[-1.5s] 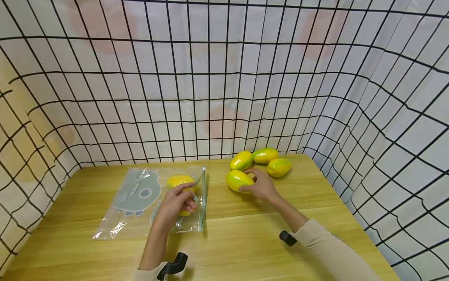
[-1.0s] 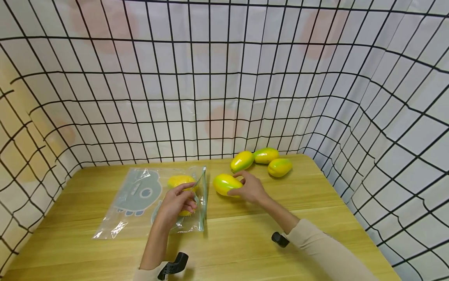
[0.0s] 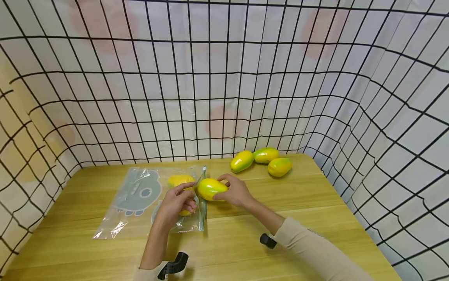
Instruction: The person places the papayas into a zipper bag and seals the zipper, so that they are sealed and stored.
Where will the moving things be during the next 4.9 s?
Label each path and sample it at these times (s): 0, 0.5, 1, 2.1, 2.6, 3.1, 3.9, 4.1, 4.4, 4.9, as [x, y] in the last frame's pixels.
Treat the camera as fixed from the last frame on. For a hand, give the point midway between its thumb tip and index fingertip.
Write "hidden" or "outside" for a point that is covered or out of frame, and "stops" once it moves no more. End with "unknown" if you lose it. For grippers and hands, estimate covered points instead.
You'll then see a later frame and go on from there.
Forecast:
yellow-green papaya: [213, 190] [212, 190] [209, 189] [203, 187] [199, 186] [194, 186] [188, 184] stops
yellow-green papaya: [181, 183] [181, 183] [181, 183] [172, 182] [168, 182] [165, 184] [162, 184] stops
right hand: [218, 189] [217, 188] [216, 188] [214, 188] [213, 187] [209, 185] [205, 185] [206, 185] [206, 185] [218, 178]

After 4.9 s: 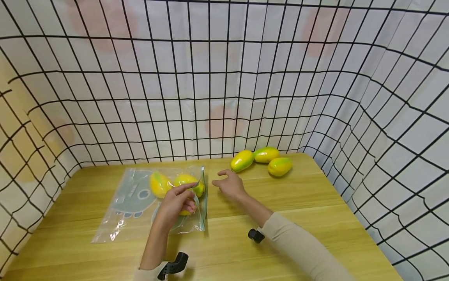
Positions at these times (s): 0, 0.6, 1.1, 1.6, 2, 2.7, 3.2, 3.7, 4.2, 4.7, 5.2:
right hand: [218, 177] [233, 169] [243, 155] [246, 151] [244, 151] [243, 155] [244, 157] [245, 159] [244, 161] stops

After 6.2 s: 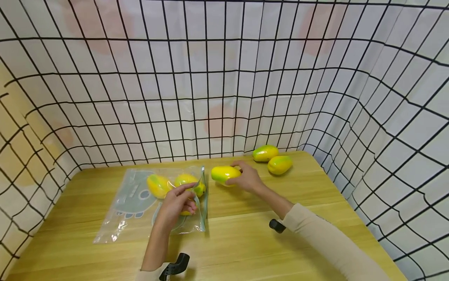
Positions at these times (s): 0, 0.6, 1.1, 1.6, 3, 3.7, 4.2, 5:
yellow-green papaya: [226, 175] [220, 189] [215, 194] [214, 196] [204, 200] [197, 202] [193, 203] [188, 205]
yellow-green papaya: [183, 209] [183, 209] [183, 209] [183, 209] [166, 201] [159, 200] [154, 201] [151, 201]
right hand: [232, 173] [225, 187] [220, 193] [219, 193] [212, 197] [209, 199] [204, 201] [205, 202]

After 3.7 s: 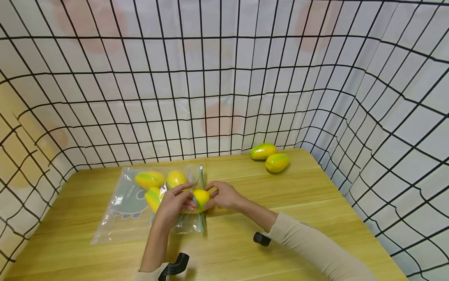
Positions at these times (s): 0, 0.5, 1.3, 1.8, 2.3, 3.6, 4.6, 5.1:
yellow-green papaya: [195, 201] [191, 203] [187, 205] [184, 207] stops
yellow-green papaya: [156, 201] [152, 201] [149, 201] stops
right hand: [207, 198] [203, 200] [203, 201] [201, 203] [208, 193] [272, 157] [279, 159] [278, 161]

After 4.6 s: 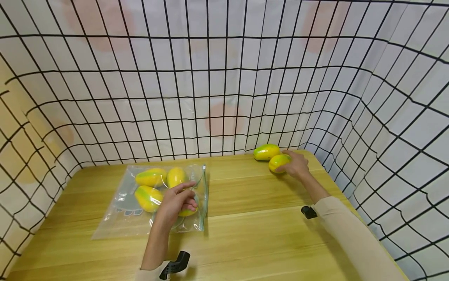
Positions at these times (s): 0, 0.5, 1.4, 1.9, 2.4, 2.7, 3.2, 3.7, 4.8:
yellow-green papaya: [280, 163] [280, 165] [279, 166] [277, 167] [277, 166] [277, 166] [276, 166] [267, 169] [231, 183]
right hand: [283, 160] [282, 162] [284, 165] [283, 166] [284, 166] [283, 165] [281, 165] [273, 169] [236, 181]

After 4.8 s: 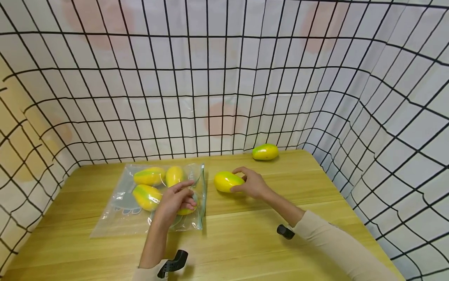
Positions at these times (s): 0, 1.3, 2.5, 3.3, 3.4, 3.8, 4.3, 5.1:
yellow-green papaya: [175, 177] [175, 177] [175, 177] [168, 179] [167, 179] [165, 179] stops
yellow-green papaya: [229, 182] [207, 187] [200, 185] [194, 184] [193, 183] [190, 181] [189, 179] [187, 178]
yellow-green papaya: [149, 176] [149, 176] [149, 176] [143, 177] [142, 177] [140, 177] stops
right hand: [234, 180] [211, 185] [212, 185] [208, 187] [207, 186] [205, 186] stops

